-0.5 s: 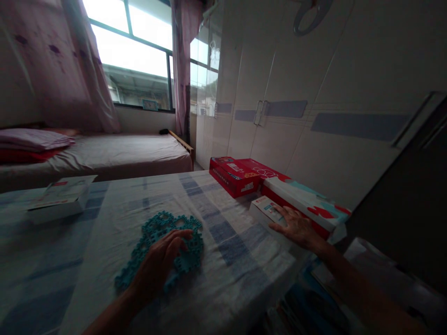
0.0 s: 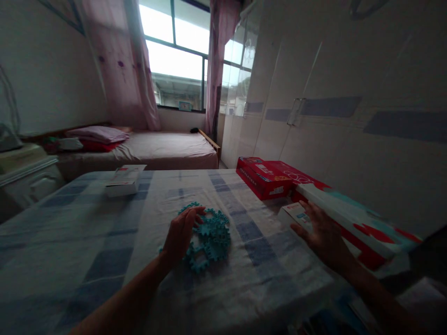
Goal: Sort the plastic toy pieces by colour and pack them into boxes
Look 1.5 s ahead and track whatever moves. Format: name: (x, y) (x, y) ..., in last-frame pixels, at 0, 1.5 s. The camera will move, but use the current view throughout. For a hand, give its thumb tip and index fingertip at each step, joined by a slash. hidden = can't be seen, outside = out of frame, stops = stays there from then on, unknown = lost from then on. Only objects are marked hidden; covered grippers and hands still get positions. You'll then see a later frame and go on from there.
white box lid: (126, 175) (195, 163)
white box base: (124, 188) (198, 169)
left hand: (195, 210)/(206, 211) (194, 173)/(186, 167)
right hand: (295, 223)/(301, 203) (247, 214)/(243, 205)

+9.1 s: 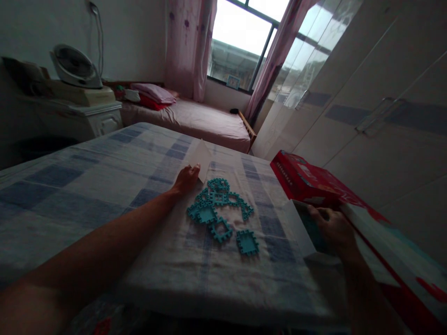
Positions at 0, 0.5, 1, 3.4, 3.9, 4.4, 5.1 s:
stack of teal square pieces: (247, 243) (248, 240) (224, 232) (199, 216) (194, 223) (207, 212) (315, 206)
right hand: (311, 206)/(316, 211) (244, 252)/(243, 229) (217, 242)/(220, 219) (194, 216)/(196, 198) (186, 237)/(188, 212) (204, 213)/(201, 208) (315, 199)/(312, 202)

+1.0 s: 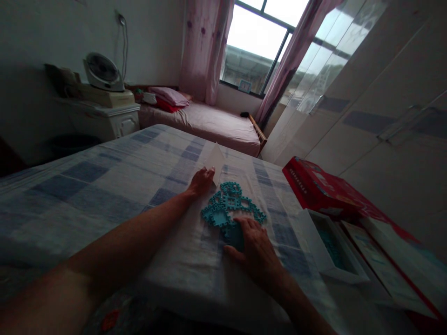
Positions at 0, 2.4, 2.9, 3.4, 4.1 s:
stack of teal square pieces: (234, 236) (210, 218) (205, 225) (218, 214) (331, 217)
right hand: (230, 246)/(234, 223) (208, 218)/(210, 200) (200, 238)/(203, 213) (218, 216)/(215, 210) (333, 210)/(329, 212)

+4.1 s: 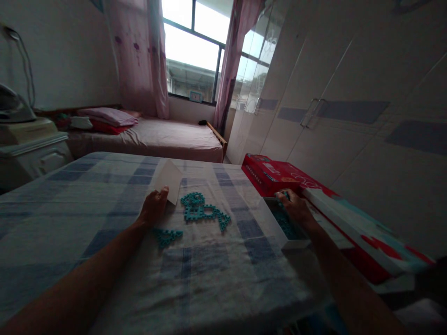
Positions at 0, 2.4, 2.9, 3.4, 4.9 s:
bunch of teal toy pieces: (201, 209) (199, 201) (192, 193) (190, 194) (206, 184)
right hand: (280, 192)/(279, 195) (207, 200)/(207, 200) (198, 190)/(199, 182) (190, 194)/(195, 188) (206, 191)/(210, 182)

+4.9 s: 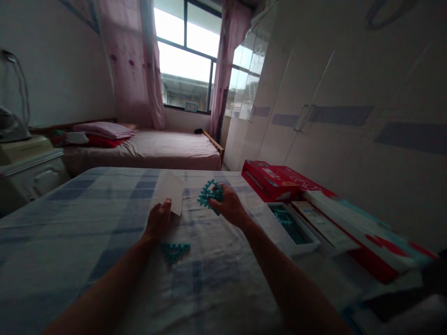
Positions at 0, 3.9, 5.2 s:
white box lid: (171, 193) hidden (239, 214)
teal triangular piece: (174, 252) (289, 223) hidden
right hand: (211, 201)/(214, 192) (290, 226)/(286, 219) (240, 231)/(232, 210)

